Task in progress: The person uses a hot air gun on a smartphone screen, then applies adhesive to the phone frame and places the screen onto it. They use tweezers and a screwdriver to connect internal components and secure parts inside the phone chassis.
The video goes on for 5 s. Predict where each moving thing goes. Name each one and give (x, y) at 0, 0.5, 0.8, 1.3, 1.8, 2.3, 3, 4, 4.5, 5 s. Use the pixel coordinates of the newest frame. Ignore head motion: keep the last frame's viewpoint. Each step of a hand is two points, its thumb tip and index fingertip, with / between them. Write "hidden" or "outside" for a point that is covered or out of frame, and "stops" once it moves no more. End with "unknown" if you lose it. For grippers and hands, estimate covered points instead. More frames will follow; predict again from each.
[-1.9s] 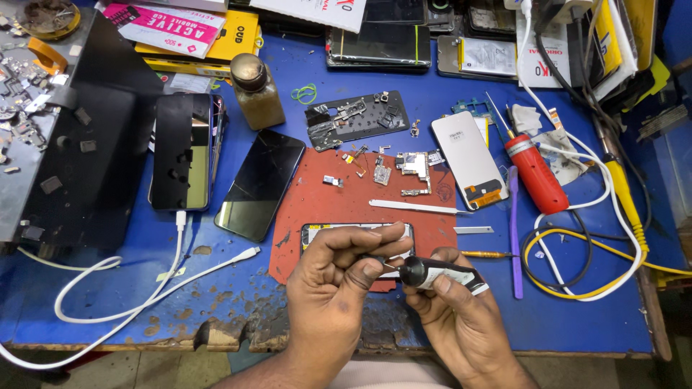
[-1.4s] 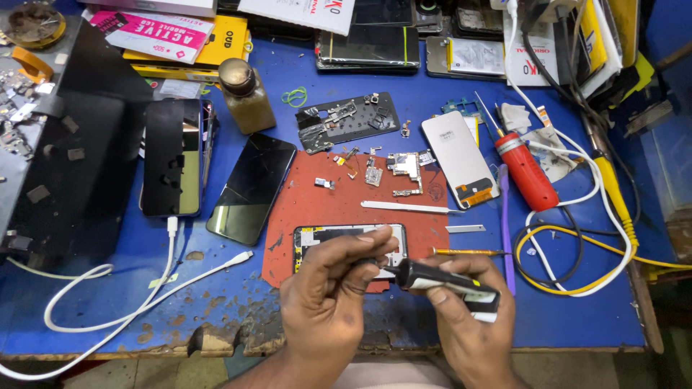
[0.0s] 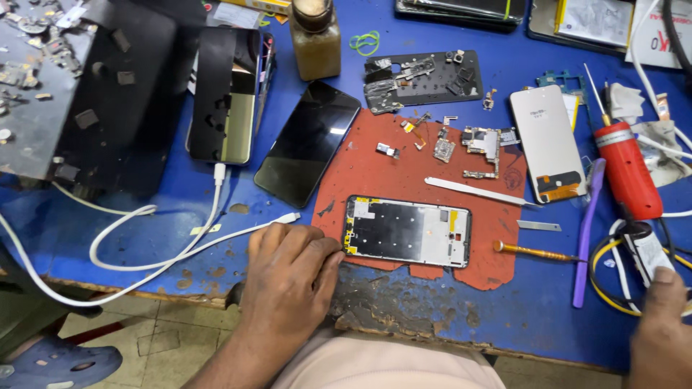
replacement phone screen with silver back: (547, 144) (547, 144) (547, 144) (547, 144) (547, 144) (536, 137) (623, 111) (490, 214) (499, 319) (673, 261)
blue-edged phone frame: (407, 231) (407, 231) (407, 231) (407, 231) (407, 231) (407, 231) (398, 242) (431, 237) stops
left hand: (339, 257)/(335, 245) (332, 260)/(329, 250) (337, 255)/(333, 242) (333, 256)/(329, 242) (290, 249)/(287, 245) (301, 245)/(298, 199) (350, 276)/(344, 198) (466, 338)/(507, 314) (641, 356)/outside (538, 130)/(545, 57)
right hand: (659, 275)/(663, 268) (555, 266)/(581, 269) (543, 264)/(568, 262) (523, 259)/(551, 250) (554, 242)/(582, 220) (530, 181)/(588, 120) (637, 126)/(636, 113) (581, 267)/(514, 207) (615, 323)/(524, 267) outside/(691, 228)

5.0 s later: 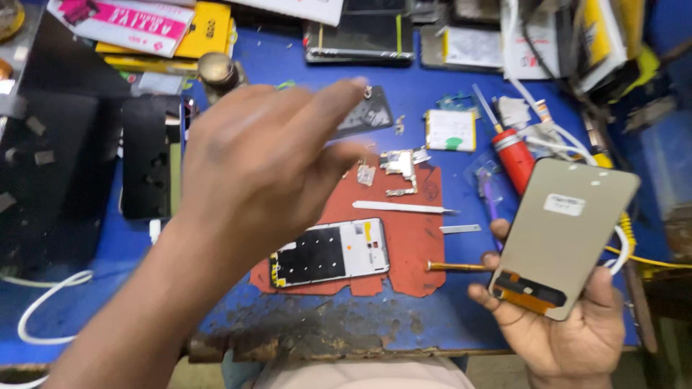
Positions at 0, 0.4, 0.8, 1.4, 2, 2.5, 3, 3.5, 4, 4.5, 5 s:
replacement phone screen with silver back: (562, 238) (449, 224) (304, 231) (276, 223) (277, 223) (278, 229) (300, 253) (327, 269) (329, 271) (334, 279) (345, 266)
blue-edged phone frame: (329, 253) (315, 241) (283, 231) (281, 227) (282, 227) (282, 232) (304, 249) (328, 262) (330, 264) (334, 272) (344, 260)
left hand: (361, 156)/(346, 101) (283, 293)/(252, 213) (255, 284)/(214, 208) (244, 267)/(208, 194) (239, 261)/(217, 194) (248, 264)/(216, 195) (278, 260)/(282, 240) (281, 276)/(282, 253) (287, 282)/(283, 264) (303, 280)/(300, 250) (315, 278)/(311, 263)
right hand: (614, 269)/(541, 209) (454, 280)/(449, 213) (326, 272)/(302, 233) (311, 264)/(286, 231) (311, 264)/(287, 231) (308, 264)/(283, 233) (325, 283)/(302, 254) (390, 260)/(393, 238) (375, 270)/(373, 243) (368, 273)/(367, 256) (366, 271)/(374, 222)

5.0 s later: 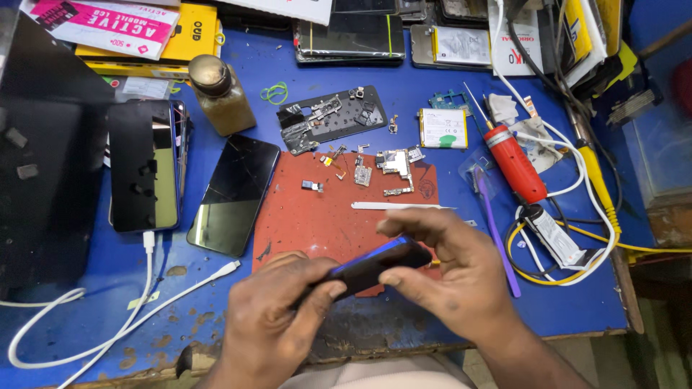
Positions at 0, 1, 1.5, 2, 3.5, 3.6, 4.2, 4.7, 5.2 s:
replacement phone screen with silver back: (368, 272) (363, 276) (364, 284) (363, 294) (384, 311) (382, 315) (370, 282) (372, 288) (374, 290)
blue-edged phone frame: (365, 266) (363, 272) (366, 277) (363, 289) (383, 303) (382, 307) (370, 278) (372, 284) (374, 286)
left hand: (338, 286)/(332, 271) (345, 270)/(349, 249) (352, 273)/(354, 250) (346, 268)/(348, 252) (368, 309)/(367, 288) (366, 312)/(363, 292) (345, 296)/(336, 265) (344, 307)/(338, 287) (346, 306)/(343, 287)
right hand: (389, 275)/(394, 227) (387, 265)/(385, 235) (388, 272)/(383, 252) (386, 271)/(380, 245) (390, 311)/(393, 281) (390, 311)/(394, 282) (425, 278)/(435, 254) (409, 288)/(403, 267) (402, 292)/(399, 272)

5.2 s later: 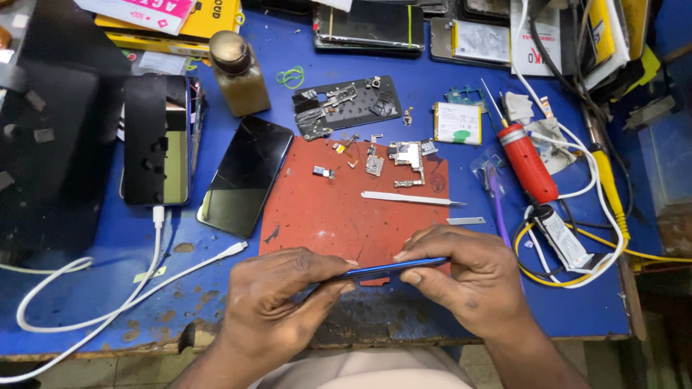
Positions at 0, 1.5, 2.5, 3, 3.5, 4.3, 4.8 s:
blue-edged phone frame: (378, 269) (367, 266) (329, 234) (342, 217) (347, 219) (347, 224) (343, 211)
metal tweezers: (410, 198) (410, 198) (410, 198) (410, 198) (410, 198) (415, 197) (473, 242)
left hand: (350, 286)/(348, 266) (350, 270)/(354, 256) (317, 256)/(321, 205) (350, 250)/(351, 189) (351, 254)/(353, 193) (362, 260)/(362, 188) (372, 246)/(377, 180)
right hand: (407, 277)/(405, 257) (398, 274)/(391, 259) (359, 275)/(342, 245) (422, 218)/(419, 204) (442, 230)/(443, 212) (442, 198)/(431, 171) (431, 219)/(435, 208)

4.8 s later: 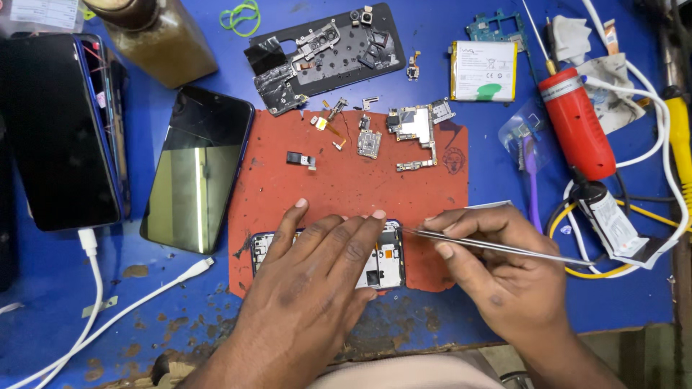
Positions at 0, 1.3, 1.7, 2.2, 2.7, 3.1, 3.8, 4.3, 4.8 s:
blue-edged phone frame: (328, 256) (327, 254) (335, 258) (341, 253) (372, 239) (370, 243) (369, 245) stops
metal tweezers: (497, 247) (487, 249) (564, 235) (422, 288) (450, 284) (456, 288) (450, 291) (489, 226) (483, 194)
left hand: (371, 296)/(374, 213) (374, 290)/(374, 206) (359, 312)/(352, 208) (199, 308)/(181, 305) (220, 318)/(220, 296) (265, 321)/(277, 285) (269, 315)/(278, 283) (249, 324)/(265, 297) (242, 328)/(256, 305)
right hand: (449, 247)/(455, 233) (440, 241)/(450, 226) (542, 238)/(555, 228) (359, 302)/(350, 224) (387, 284)/(381, 219) (396, 284)/(392, 224) (397, 290)/(394, 225) (475, 230)/(485, 209) (483, 219)/(492, 198)

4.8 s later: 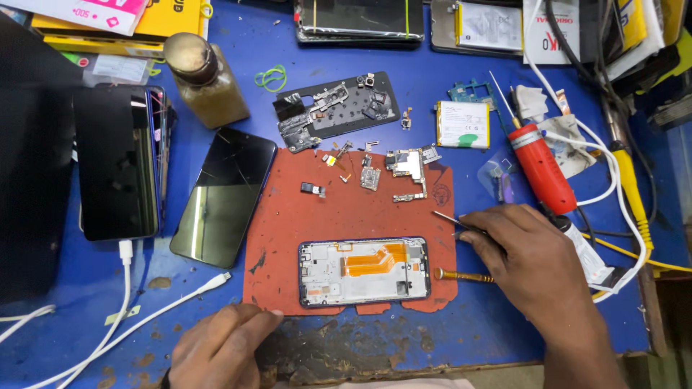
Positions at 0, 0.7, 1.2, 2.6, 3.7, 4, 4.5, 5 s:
metal tweezers: (467, 225) (478, 243) (495, 246) (502, 240) (475, 228) (468, 224) stops
small black phone component with flex tab: (313, 189) (313, 189) (317, 199) (332, 211) (307, 187) (326, 210) (325, 206) (318, 208)
left hand: (250, 331)/(266, 308) (261, 271)/(257, 253) (314, 207)/(312, 198) (324, 214)/(319, 202) (283, 189)/(286, 180) (297, 215)/(318, 199) (298, 210)/(318, 189) (272, 203)/(296, 180)
right hand: (463, 238)/(470, 220) (452, 243)/(460, 228) (390, 230)/(388, 217) (390, 216)/(387, 200) (405, 189)/(403, 173) (437, 157)/(438, 145) (455, 140)/(457, 127) (467, 125)/(467, 112)

